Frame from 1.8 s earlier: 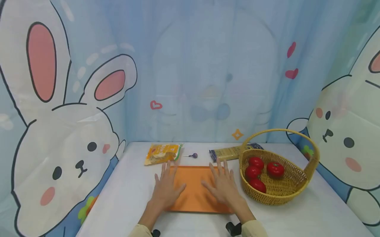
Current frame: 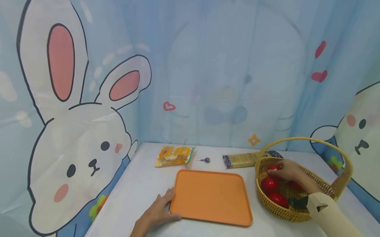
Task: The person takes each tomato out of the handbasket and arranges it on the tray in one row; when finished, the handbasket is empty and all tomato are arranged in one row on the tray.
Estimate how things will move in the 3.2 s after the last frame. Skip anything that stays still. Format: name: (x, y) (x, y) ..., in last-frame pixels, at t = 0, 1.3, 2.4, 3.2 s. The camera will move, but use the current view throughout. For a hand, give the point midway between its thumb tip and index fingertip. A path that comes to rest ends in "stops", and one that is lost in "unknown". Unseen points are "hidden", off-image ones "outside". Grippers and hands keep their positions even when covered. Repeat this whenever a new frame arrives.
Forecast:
red tomato: (274, 170) (223, 179) (186, 186) (185, 186)
right hand: (281, 168) (230, 172) (194, 182) (207, 179)

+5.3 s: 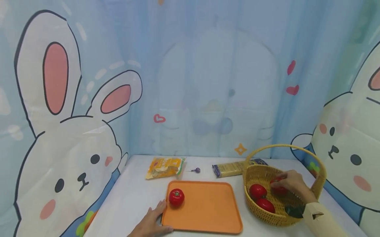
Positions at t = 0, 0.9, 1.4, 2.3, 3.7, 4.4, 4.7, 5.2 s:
red tomato: (279, 186) (266, 169) (229, 168) (196, 194) (193, 198) stops
red tomato: (258, 192) (258, 192) (258, 192) (258, 192) (258, 192) (258, 192) (257, 193) (255, 184)
right hand: (282, 179) (273, 163) (238, 163) (204, 188) (203, 190) (255, 188) (263, 186) (264, 176)

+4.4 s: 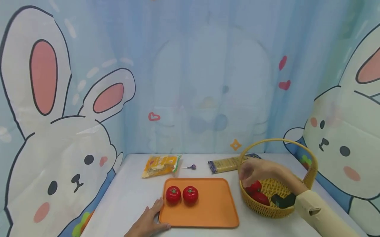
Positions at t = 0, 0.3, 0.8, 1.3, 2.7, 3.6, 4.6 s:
red tomato: (253, 187) (252, 186) (250, 178) (249, 178) (249, 171) (214, 189) (207, 194)
right hand: (250, 181) (258, 179) (259, 170) (254, 175) (255, 166) (222, 185) (217, 190)

